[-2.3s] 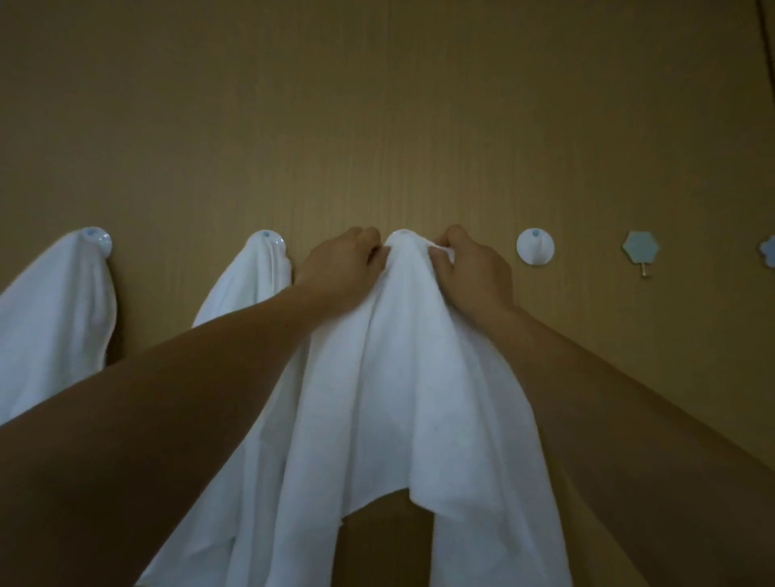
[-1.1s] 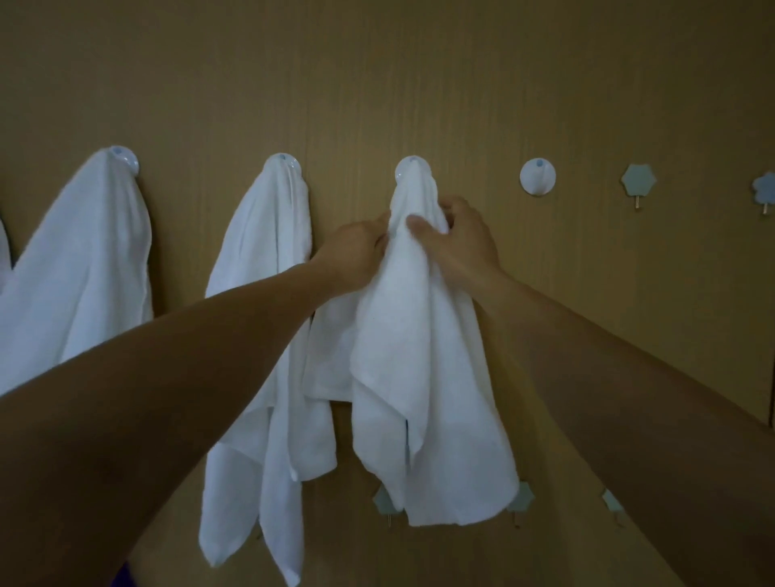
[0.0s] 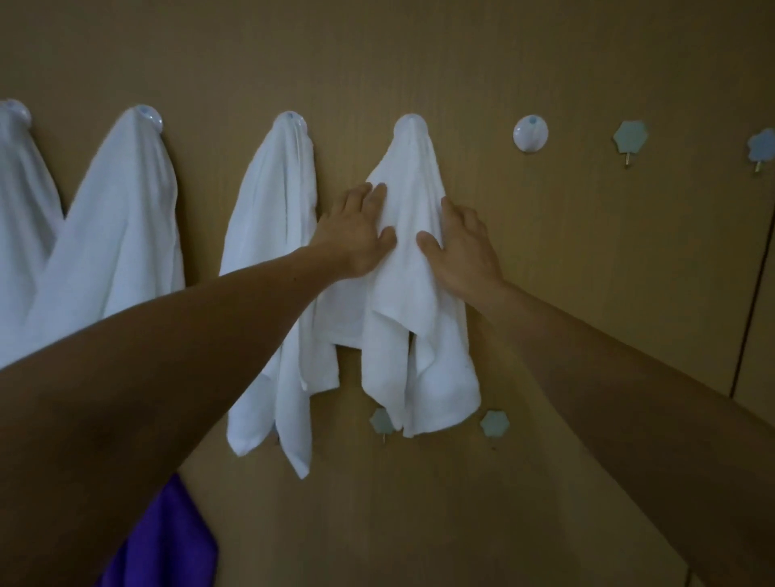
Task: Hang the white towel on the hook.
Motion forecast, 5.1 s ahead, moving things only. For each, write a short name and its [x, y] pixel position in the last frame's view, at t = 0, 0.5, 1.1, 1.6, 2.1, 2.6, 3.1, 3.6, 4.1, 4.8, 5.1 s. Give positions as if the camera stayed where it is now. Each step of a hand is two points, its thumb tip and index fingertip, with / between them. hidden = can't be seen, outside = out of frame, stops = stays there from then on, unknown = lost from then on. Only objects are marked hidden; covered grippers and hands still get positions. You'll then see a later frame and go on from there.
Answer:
left hand: [393, 227]/[378, 183] [379, 348]/[368, 300] outside outside outside outside outside outside outside [368, 577]/[370, 561] [396, 519]/[392, 535]
right hand: [422, 231]/[448, 196] [426, 338]/[441, 294] outside outside outside outside outside outside outside [494, 572]/[478, 575] [439, 573]/[445, 555]

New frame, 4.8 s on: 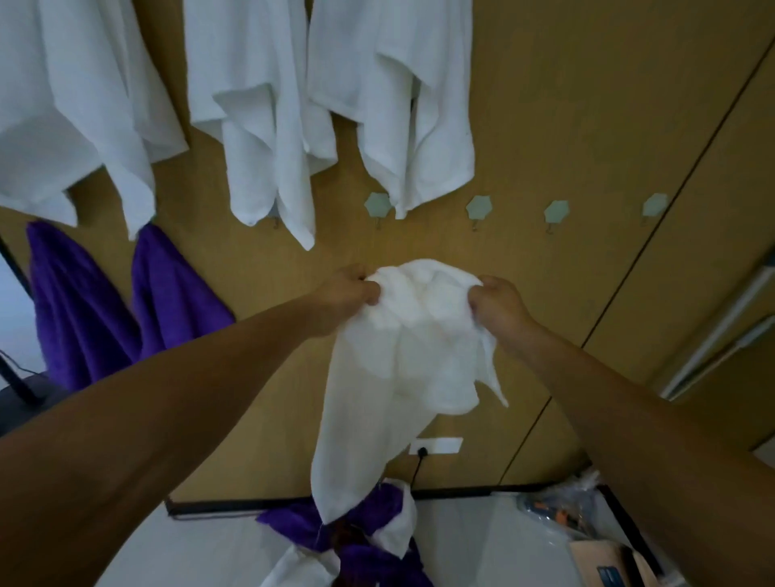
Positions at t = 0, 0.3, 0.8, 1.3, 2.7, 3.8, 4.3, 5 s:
white towel: [394, 363] [406, 340] [410, 364] [422, 400] [627, 301] [594, 83] outside [531, 56]
left hand: [380, 299]/[379, 293] [403, 257]/[400, 269] [379, 288]/[380, 294] [473, 305]/[466, 278] [642, 137]/[618, 167] outside outside outside
right hand: [474, 297]/[463, 298] [435, 294]/[439, 286] [449, 257]/[448, 266] [451, 246]/[454, 256] [688, 133]/[665, 152] outside outside outside

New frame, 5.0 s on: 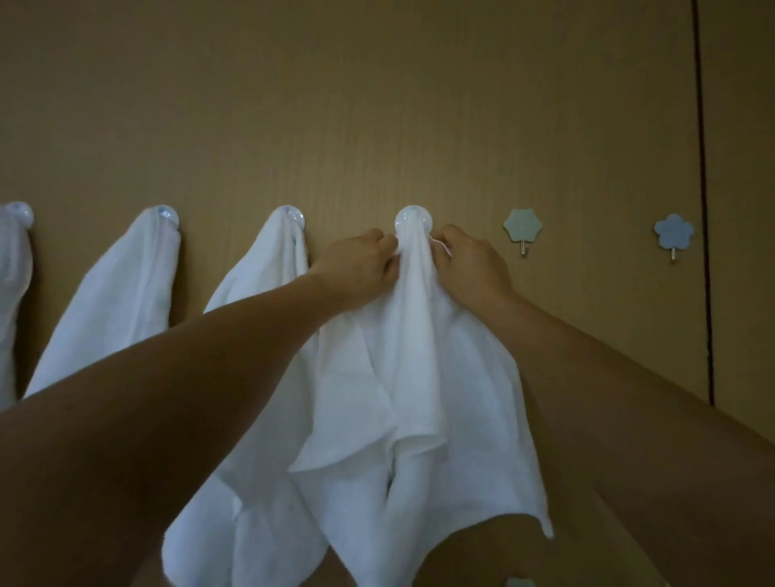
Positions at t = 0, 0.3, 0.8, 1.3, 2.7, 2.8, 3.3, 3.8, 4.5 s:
white towel: [412, 399] [406, 404] [407, 414] [413, 478] stops
left hand: [400, 252]/[382, 253] [387, 260]/[382, 244] [375, 306]/[374, 269] [380, 400]/[358, 348] outside outside unknown
right hand: [434, 239]/[435, 246] [437, 269]/[440, 275] [438, 307]/[439, 306] [435, 408]/[443, 403] outside outside unknown

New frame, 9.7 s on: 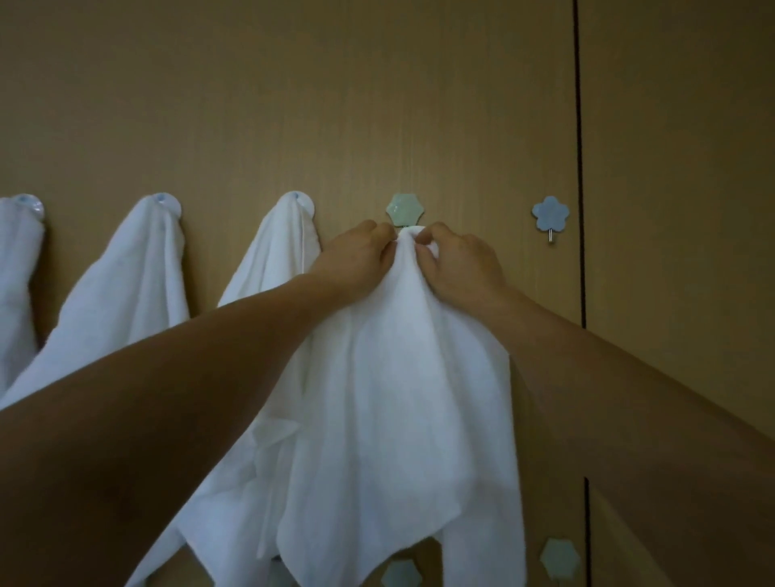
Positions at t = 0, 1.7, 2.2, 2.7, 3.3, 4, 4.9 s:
white towel: [406, 411] [331, 526] stops
left hand: [392, 240]/[386, 244] outside/[330, 536] outside outside outside outside outside
right hand: [419, 242]/[422, 237] outside/[400, 552] outside outside outside outside outside

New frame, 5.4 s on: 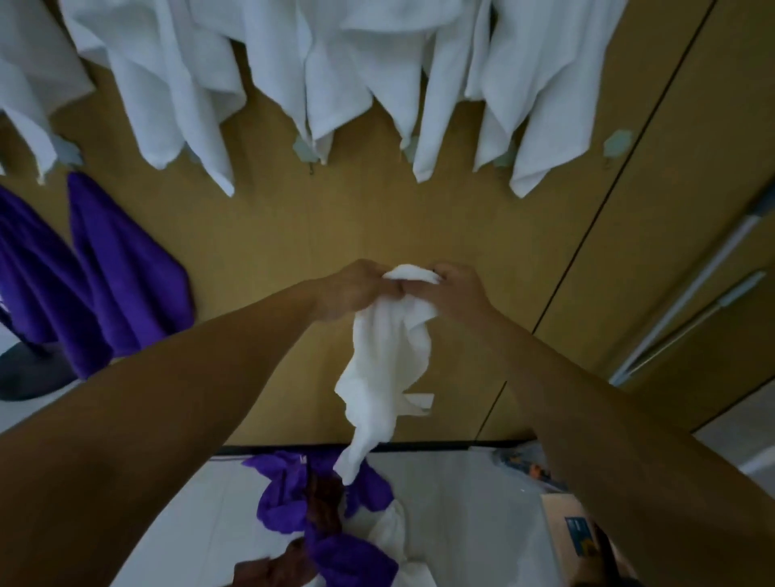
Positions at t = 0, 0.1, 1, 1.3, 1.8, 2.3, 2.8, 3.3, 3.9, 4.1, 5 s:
white towel: [385, 363] [381, 346] [392, 417] [382, 391] [358, 403] [350, 394] [350, 402] [341, 394] [465, 392] [554, 394] [611, 288]
left hand: [401, 296]/[409, 294] [399, 259]/[405, 257] [389, 320]/[408, 283] [408, 305]/[406, 304] [397, 284]/[402, 288] [387, 282]/[392, 292] [375, 272]/[386, 284] [382, 279]/[394, 286] [499, 257]/[498, 261] [540, 262]/[533, 261] [676, 103]/[666, 121]
right hand: [403, 282]/[417, 288] [407, 283]/[415, 267] [367, 300]/[370, 309] [425, 287]/[430, 291] [404, 316]/[407, 292] [407, 297]/[407, 282] [402, 289]/[399, 281] [451, 302]/[455, 297] [522, 273]/[511, 293] [578, 252]/[580, 277] [690, 109]/[674, 129]

